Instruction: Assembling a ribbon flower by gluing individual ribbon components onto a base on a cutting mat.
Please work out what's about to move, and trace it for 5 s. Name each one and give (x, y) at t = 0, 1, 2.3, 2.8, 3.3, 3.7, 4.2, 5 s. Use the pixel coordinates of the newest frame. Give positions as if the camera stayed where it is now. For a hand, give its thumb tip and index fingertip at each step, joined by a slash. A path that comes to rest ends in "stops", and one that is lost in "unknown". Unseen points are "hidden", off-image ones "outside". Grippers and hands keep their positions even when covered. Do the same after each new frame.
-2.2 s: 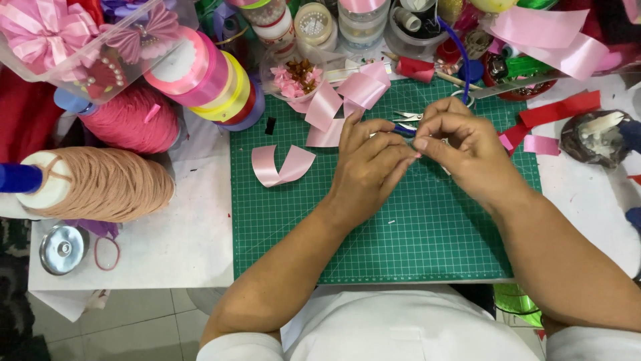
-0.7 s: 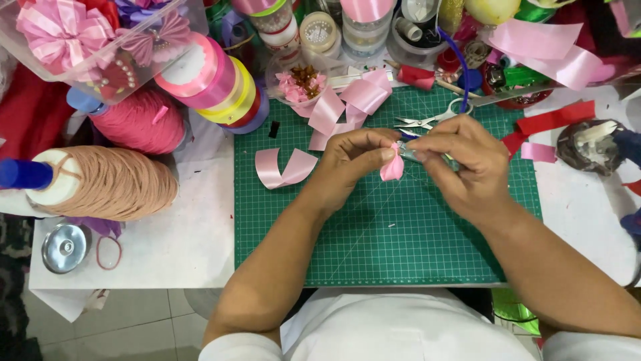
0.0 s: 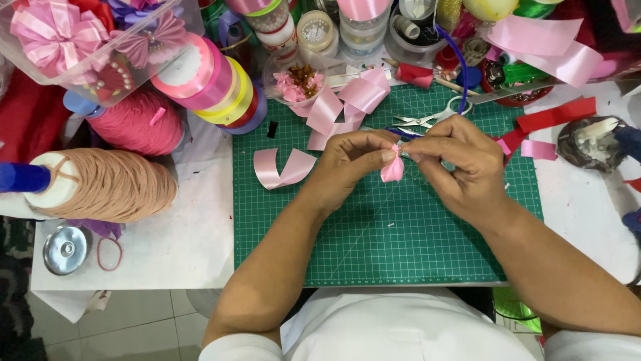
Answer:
folded pink ribbon petal: (393, 166) (388, 169) (366, 134) (351, 132) (396, 148) (390, 139) (386, 146) (386, 144)
left hand: (394, 154)/(397, 153) (393, 156)/(395, 154) (374, 131)/(370, 135) (356, 123)/(352, 126) (393, 145)/(392, 147) (408, 156)/(377, 106) (395, 140)/(388, 125) (380, 129)/(383, 122)
right hand: (413, 148)/(404, 148) (410, 154)/(408, 156) (557, 121)/(555, 122) (520, 84)/(519, 90) (398, 156)/(397, 149) (408, 141)/(405, 137) (394, 147)/(393, 144) (401, 145)/(399, 143)

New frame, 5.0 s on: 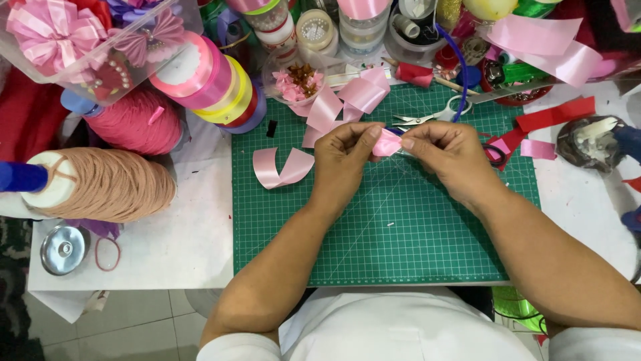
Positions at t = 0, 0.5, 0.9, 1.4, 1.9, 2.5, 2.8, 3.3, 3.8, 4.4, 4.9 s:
folded pink ribbon petal: (387, 143) (397, 129) (397, 127) (392, 131) (388, 133) (387, 136) (395, 144) (397, 146) (395, 141) stops
left hand: (381, 128)/(384, 121) (395, 138)/(388, 118) (396, 144)/(383, 121) (391, 140)/(384, 124) (389, 139)/(382, 128) (385, 135)/(385, 121) (395, 139)/(392, 128) stops
right hand: (401, 144)/(399, 142) (411, 129)/(409, 129) (414, 128)/(410, 129) (406, 133)/(403, 134) (399, 140)/(398, 144) (414, 134)/(408, 135) (408, 143)/(404, 142) (406, 153)/(406, 149) (408, 140)/(408, 135) (411, 141)/(408, 139) (408, 142)/(408, 142)

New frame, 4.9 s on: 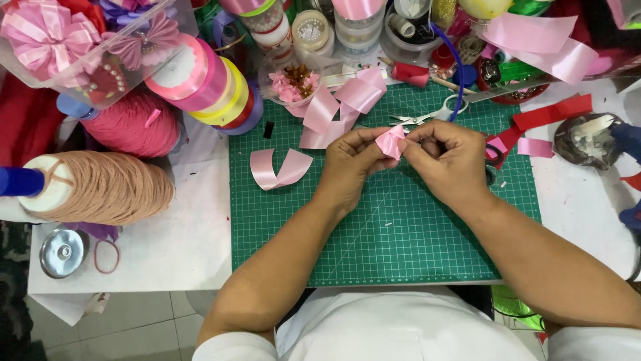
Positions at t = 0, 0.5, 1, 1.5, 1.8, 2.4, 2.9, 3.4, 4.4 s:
folded pink ribbon petal: (391, 141) (387, 140) (384, 135) (381, 140) (379, 140) (375, 141) (363, 132) (370, 136) (375, 139)
left hand: (392, 141)/(391, 127) (389, 139)/(386, 125) (388, 140)/(384, 124) (390, 152)/(382, 114) (390, 149)/(379, 113) (386, 152)/(376, 112) (374, 139)/(365, 106) (382, 144)/(372, 111) (385, 149)/(376, 116)
right hand: (405, 142)/(405, 142) (399, 149)/(399, 150) (395, 151)/(396, 147) (396, 155)/(394, 152) (398, 156)/(396, 154) (396, 156)/(395, 151) (396, 150)/(390, 136) (393, 152)/(391, 143) (395, 150)/(393, 146)

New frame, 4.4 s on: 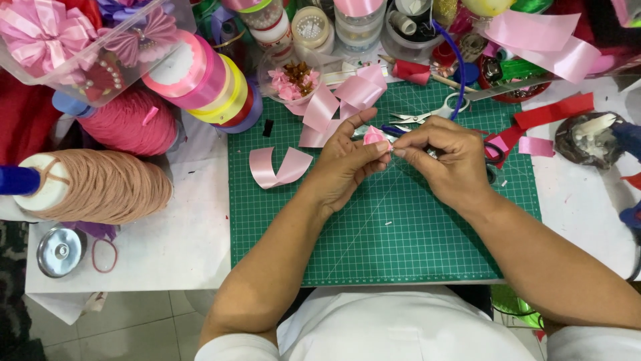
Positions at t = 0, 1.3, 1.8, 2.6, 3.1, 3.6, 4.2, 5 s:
folded pink ribbon petal: (376, 137) (374, 140) (361, 133) (333, 116) (332, 117) (333, 118) (331, 119) (319, 114)
small white-handled scissors: (428, 116) (428, 116) (428, 116) (428, 116) (428, 116) (431, 112) (431, 112) (405, 162)
left hand: (385, 148)/(376, 115) (385, 149)/(358, 106) (375, 138)/(350, 99) (346, 116)/(342, 99) (346, 114)/(340, 105) (342, 112)/(340, 105) (343, 112)/(339, 106) (329, 106)/(325, 103)
right hand: (395, 148)/(394, 144) (389, 145)/(390, 147) (613, 76)/(596, 88) (458, 120)/(450, 111) (459, 128)/(463, 114) (458, 129)/(471, 113) (450, 130)/(465, 126) (416, 185)/(402, 184)

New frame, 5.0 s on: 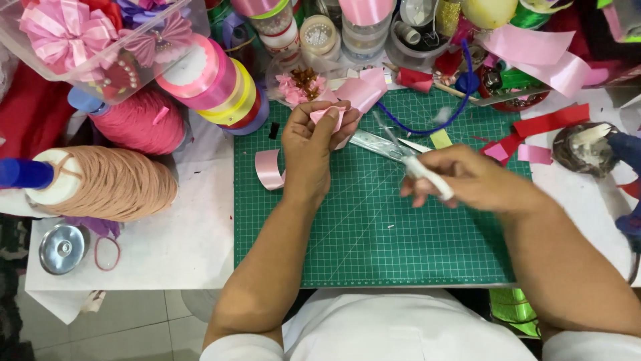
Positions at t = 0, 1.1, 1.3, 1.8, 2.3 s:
small white-handled scissors: (412, 163) (379, 164) (379, 164) (380, 161) (407, 165)
left hand: (336, 109)/(332, 107) (341, 116)/(337, 108) (342, 116)/(337, 109) (338, 113)/(332, 105) (342, 115)/(347, 105)
right hand: (420, 188)/(405, 187) (379, 177)/(387, 200) (378, 175)/(386, 200) (377, 177)/(389, 199) (428, 176)/(434, 159)

